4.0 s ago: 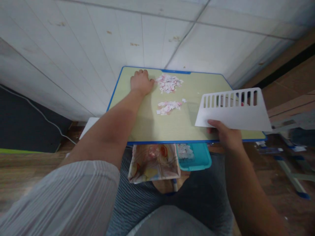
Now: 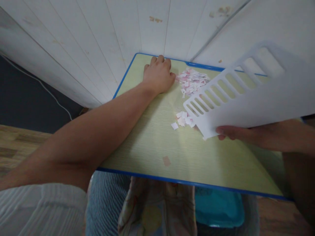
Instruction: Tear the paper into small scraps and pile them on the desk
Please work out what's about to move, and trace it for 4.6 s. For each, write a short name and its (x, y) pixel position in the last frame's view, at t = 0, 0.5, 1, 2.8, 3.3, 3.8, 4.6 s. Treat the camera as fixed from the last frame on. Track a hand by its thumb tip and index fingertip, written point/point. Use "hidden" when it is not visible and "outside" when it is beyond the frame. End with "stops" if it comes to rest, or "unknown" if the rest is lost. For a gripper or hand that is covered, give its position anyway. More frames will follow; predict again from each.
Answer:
white slotted plastic scraper: (249, 95) hidden hidden (256, 92) (253, 98) (253, 99) (257, 99)
white paper scrap: (205, 138) (218, 146) (236, 157) stops
left hand: (173, 73)/(173, 69) (174, 74)/(174, 69) (172, 74)/(174, 72) (172, 75)/(175, 71) (178, 74)/(177, 69) (183, 78)/(178, 68) (170, 75)/(169, 72)

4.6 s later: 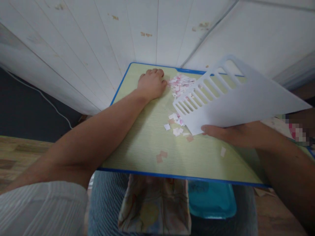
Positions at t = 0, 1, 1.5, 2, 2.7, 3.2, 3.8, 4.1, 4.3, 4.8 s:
white slotted plastic scraper: (234, 100) (223, 107) (215, 107) (227, 113) (256, 129) (272, 128) (255, 105) (255, 108) (266, 86) (237, 88)
left hand: (162, 81)/(162, 78) (160, 91)/(156, 85) (157, 92)/(155, 89) (157, 94)/(156, 89) (160, 96)/(159, 91) (161, 87)/(161, 84) (159, 87)/(159, 84) (161, 87)/(161, 84) stops
right hand: (203, 128)/(216, 130) (199, 124)/(203, 131) (198, 126)/(202, 130) (206, 129)/(204, 127) (220, 139)/(221, 147) (232, 133)/(232, 145) (223, 112)/(220, 122) (222, 116)/(220, 127) (226, 103)/(224, 114) (211, 105)/(216, 112)

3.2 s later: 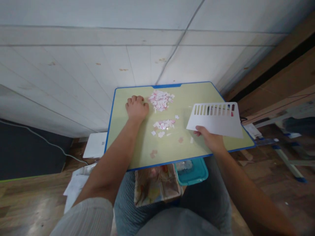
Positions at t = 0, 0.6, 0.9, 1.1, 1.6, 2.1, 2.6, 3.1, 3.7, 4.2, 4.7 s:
white slotted plastic scraper: (216, 119) (204, 107) (204, 109) (206, 95) (194, 96) (194, 95) (185, 108) (183, 108) (177, 114) (194, 124) (208, 126)
right hand: (196, 127)/(199, 134) (188, 114)/(189, 121) (188, 117)/(190, 124) (188, 109)/(190, 115) (182, 110)/(186, 114) (180, 111)/(186, 116) (169, 126)/(169, 122) (170, 125)/(177, 126) (167, 130)/(164, 124) (177, 136)/(179, 138) (189, 137)/(194, 149)

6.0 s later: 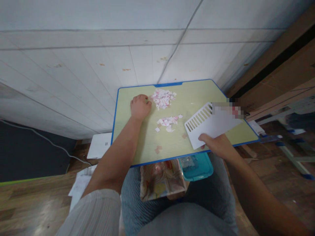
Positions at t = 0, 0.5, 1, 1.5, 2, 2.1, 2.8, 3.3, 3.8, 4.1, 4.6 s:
white slotted plastic scraper: (209, 123) (206, 130) (188, 138) (176, 141) (198, 130) (217, 121) (223, 116) (214, 98) (197, 93) (195, 96) (194, 100)
pink paper scrap: (184, 136) (184, 136) (167, 149) hidden hidden hidden hidden hidden hidden hidden hidden
right hand: (199, 137)/(202, 138) (198, 143)/(201, 142) (182, 152)/(180, 150) (173, 155)/(168, 153) (185, 143)/(186, 145) (198, 132)/(199, 133) (200, 117)/(199, 129) (190, 106)/(192, 116) (183, 106)/(187, 113) (182, 108)/(187, 116) (183, 112)/(189, 120)

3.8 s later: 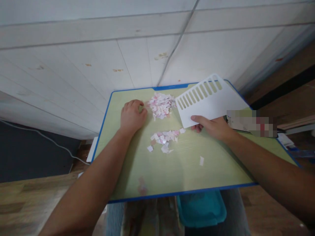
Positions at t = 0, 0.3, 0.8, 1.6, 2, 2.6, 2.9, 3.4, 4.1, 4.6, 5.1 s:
white slotted plastic scraper: (209, 102) (205, 105) (204, 111) (212, 102) (212, 102) (210, 103) (213, 103) (212, 103) (209, 107) (204, 111) (214, 104)
right hand: (188, 118)/(194, 127) (186, 122)/(193, 131) (187, 128)/(196, 137) (190, 119)/(200, 129) (191, 120)/(200, 130) (190, 120)/(198, 130) (190, 120)/(199, 131) (191, 120)/(199, 131) (189, 124)/(195, 135) (189, 129)/(198, 136) (192, 122)/(201, 134)

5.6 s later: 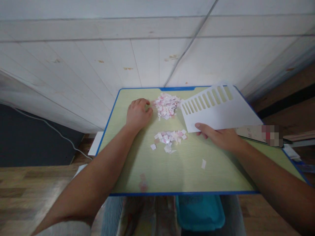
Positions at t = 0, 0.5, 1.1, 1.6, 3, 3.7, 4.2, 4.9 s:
white slotted plastic scraper: (218, 109) (219, 108) (208, 121) (212, 117) (179, 119) (185, 119) (177, 128) (165, 142)
left hand: (148, 109)/(150, 106) (148, 108)/(150, 106) (149, 108)/(150, 105) (149, 107)/(149, 104) (152, 107)/(153, 105) (154, 106)/(154, 103) stops
right hand: (193, 124)/(202, 136) (194, 123)/(198, 134) (196, 143)/(203, 149) (198, 137)/(203, 142) (160, 140)/(170, 147) (161, 141)/(172, 149) unknown

